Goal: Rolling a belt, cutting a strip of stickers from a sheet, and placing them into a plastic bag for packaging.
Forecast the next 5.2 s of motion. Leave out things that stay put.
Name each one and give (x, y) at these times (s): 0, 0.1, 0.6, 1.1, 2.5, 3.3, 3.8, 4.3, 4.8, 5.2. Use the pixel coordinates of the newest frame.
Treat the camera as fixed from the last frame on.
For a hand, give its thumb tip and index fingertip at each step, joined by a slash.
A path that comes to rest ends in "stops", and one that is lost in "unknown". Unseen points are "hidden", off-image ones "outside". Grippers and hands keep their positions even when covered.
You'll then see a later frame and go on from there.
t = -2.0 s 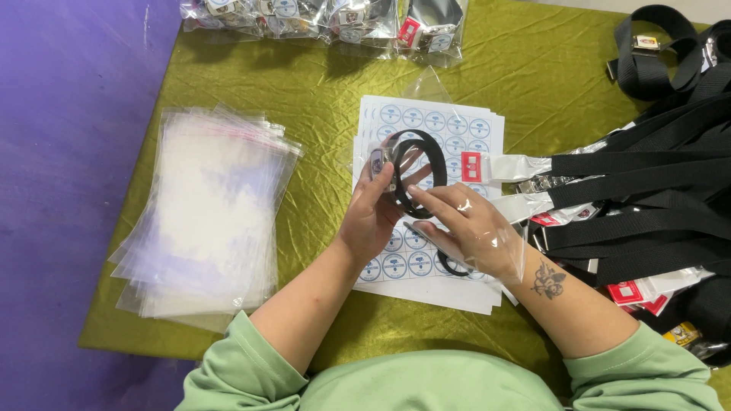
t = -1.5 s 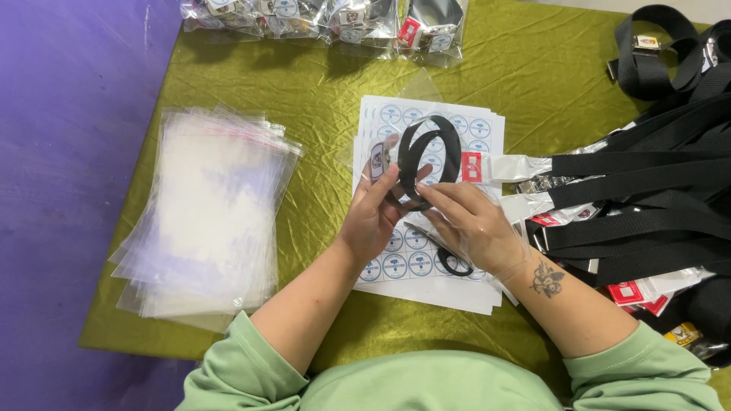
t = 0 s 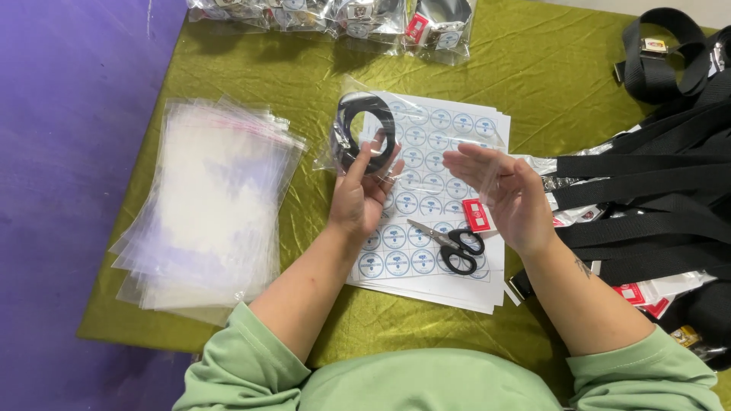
rolled black belt with metal buckle: (363, 135) (362, 133) (398, 129) (399, 127) (401, 137) (401, 137) (401, 137) (401, 137) (404, 144) (411, 146)
clear plastic bag: (413, 148) (411, 147) (437, 140) (440, 141) (434, 152) (433, 152) (443, 141) (440, 145) (441, 157) (446, 157)
left hand: (369, 146)/(375, 142) (366, 143)/(372, 139) (335, 133)/(313, 111) (361, 167)/(372, 142) (440, 206)/(447, 208) (442, 200)/(440, 171) (393, 184)/(369, 139) (394, 190)/(370, 142) (411, 184)/(371, 134) (397, 193)/(380, 137)
right hand: (519, 158)/(458, 147) (469, 170)/(450, 157) (511, 133)/(504, 126) (514, 147)/(534, 117) (507, 173)/(513, 172) (517, 154)/(519, 156) (531, 128)/(515, 149) (515, 133)/(500, 133) (512, 181)/(481, 153) (469, 181)/(457, 140)

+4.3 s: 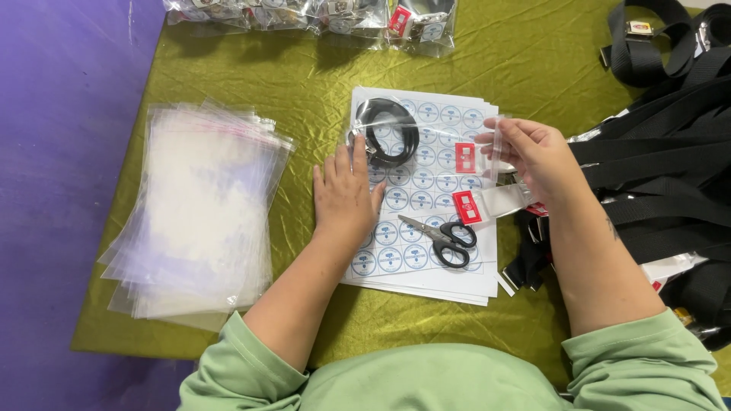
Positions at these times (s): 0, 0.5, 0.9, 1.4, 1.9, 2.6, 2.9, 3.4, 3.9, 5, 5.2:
clear plastic bag: (426, 139) (427, 151) (433, 151) (450, 129) stops
black-handled scissors: (443, 239) (443, 239) (443, 239) (443, 239) (443, 238) (527, 167) (585, 171) (498, 200) (469, 233) (441, 250) (441, 250)
two-column strip of blue round stickers: (404, 245) (404, 245) (404, 245) (404, 245) (404, 245) (430, 237) (432, 217) (446, 145) (395, 136) (367, 147) (366, 148)
left hand: (383, 186)/(357, 139) (399, 179)/(357, 130) (386, 189)/(367, 134) (381, 181)/(347, 131) (382, 202)/(383, 210) (403, 252)/(390, 221) (389, 237)/(385, 233) (428, 192)/(422, 167) (396, 168)/(388, 161) (410, 183)/(409, 169) (411, 182)/(408, 170)
right hand: (501, 124)/(486, 124) (500, 172)/(468, 146) (458, 173)/(443, 134) (551, 113)/(570, 74) (459, 250)/(462, 232) (531, 189)/(518, 184) (576, 207)/(558, 185) (462, 220)/(474, 205) (444, 261)/(447, 245) (440, 277)/(423, 260) (441, 277)/(424, 258)

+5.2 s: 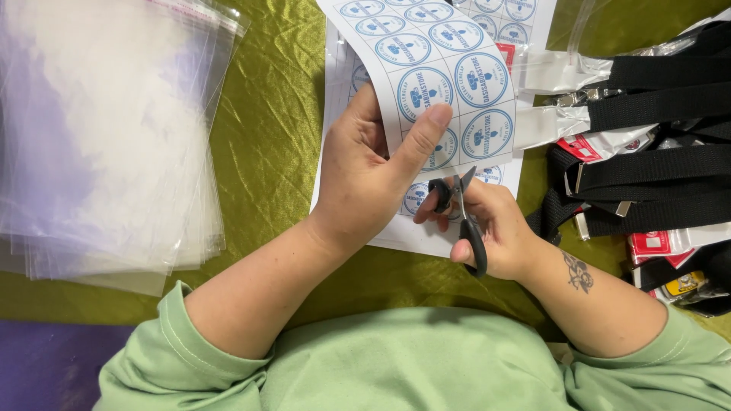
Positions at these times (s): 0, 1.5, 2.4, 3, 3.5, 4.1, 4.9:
black-handled scissors: (463, 212) (458, 201) (458, 195) (454, 196) (456, 197) (461, 198) (466, 201)
two-column strip of blue round stickers: (443, 75) (446, 75) (445, 72) (445, 57) (452, 56) (461, 52) (473, 61)
left hand: (442, 115)/(436, 90) (445, 120)/(437, 101) (443, 118)/(434, 89) (427, 109)/(399, 44) (434, 118)/(410, 52) (441, 124)/(420, 66) (451, 133)/(436, 81)
right hand: (460, 254)/(430, 210) (446, 238)/(439, 219) (439, 228)/(444, 221) (433, 225)/(443, 217) (435, 228)/(443, 219) (438, 226)/(445, 218) (443, 223)/(446, 213)

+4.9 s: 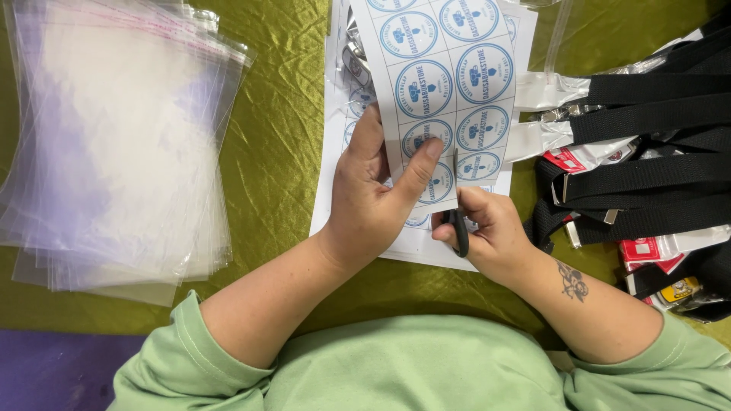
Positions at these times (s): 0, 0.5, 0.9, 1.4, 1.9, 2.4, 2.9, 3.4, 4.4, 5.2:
black-handled scissors: (457, 212) (457, 209) (462, 218) (467, 209) (463, 208) (456, 225) (458, 225) (458, 224) (464, 228) (467, 218)
two-column strip of blue round stickers: (450, 87) (449, 86) (454, 91) (460, 96) (457, 100) (429, 109) (439, 115) (437, 112) (451, 124) (455, 126)
left hand: (434, 149)/(420, 104) (433, 147)/(420, 103) (438, 154)/(427, 106) (444, 159)/(435, 114) (444, 158)/(435, 113) (410, 141)/(396, 100) (423, 144)/(411, 100) (419, 140)/(410, 97) (428, 153)/(414, 110) (436, 156)/(428, 120)
right hand: (435, 233)/(439, 224) (434, 230)/(445, 223) (436, 228)/(449, 225) (443, 228)/(458, 217) (441, 227)/(462, 217) (431, 241)/(455, 224) (436, 241)/(451, 221) (434, 240)/(456, 223) (443, 224)/(459, 226) (460, 218)/(448, 211)

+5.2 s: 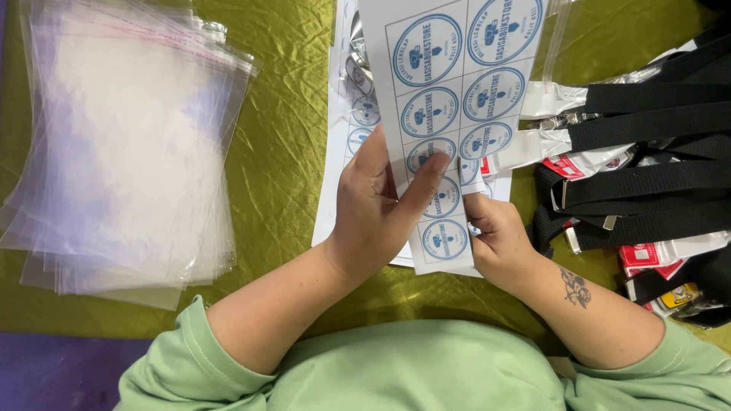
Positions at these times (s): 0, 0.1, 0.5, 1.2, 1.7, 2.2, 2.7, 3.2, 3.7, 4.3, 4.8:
two-column strip of blue round stickers: (456, 135) (452, 137) (442, 149) (450, 148) (453, 153) (460, 154) (459, 153) (446, 153) (452, 159) (456, 166) (447, 169)
left hand: (438, 163)/(430, 128) (432, 160)/(427, 123) (424, 150)/(418, 118) (432, 158)/(421, 126) (435, 161)/(426, 126) (442, 165)/(434, 136) (441, 162)/(435, 131) (429, 149)/(425, 137) (434, 155)/(433, 134) (441, 163)/(436, 138) (435, 165)/(428, 139)
right hand: (461, 224)/(449, 217) (451, 224)/(456, 226) (442, 230)/(447, 225) (448, 228)/(455, 227) (455, 224)/(456, 225) (450, 226)/(450, 219) (455, 224)/(459, 222) (446, 229)/(462, 232) stops

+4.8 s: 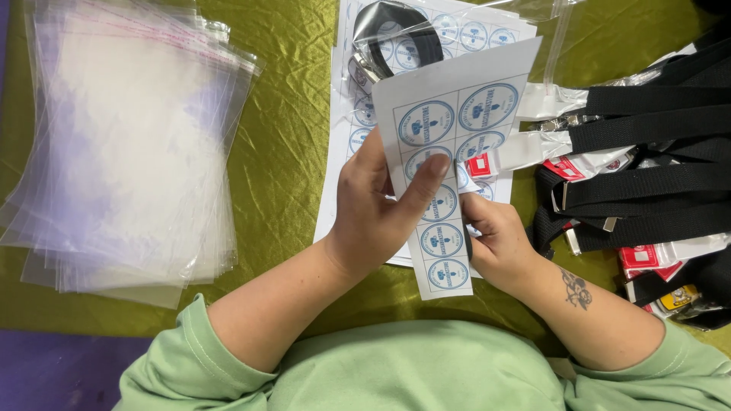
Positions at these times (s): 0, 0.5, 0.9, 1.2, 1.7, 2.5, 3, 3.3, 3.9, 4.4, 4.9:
two-column strip of blue round stickers: (450, 169) (442, 178) (442, 178) (448, 191) (443, 193) (439, 193) (445, 202) (439, 202) (441, 209) stops
left hand: (438, 165)/(431, 140) (433, 156)/(425, 135) (433, 157)/(423, 138) (441, 166)/(435, 139) (436, 163)/(431, 139) (432, 156)/(422, 152) (438, 162)/(428, 160) (437, 163)/(418, 168) (439, 160)/(431, 165) (445, 170)/(439, 165) (444, 172)/(434, 174)
right hand: (451, 226)/(460, 230) (440, 233)/(446, 225) (442, 231)/(455, 231) (442, 232)/(454, 227) (448, 227)/(459, 229) (444, 230)/(453, 228) (444, 231)/(450, 226) (443, 232)/(458, 233) (444, 231)/(443, 222) (445, 231)/(453, 228) (450, 228)/(453, 226)

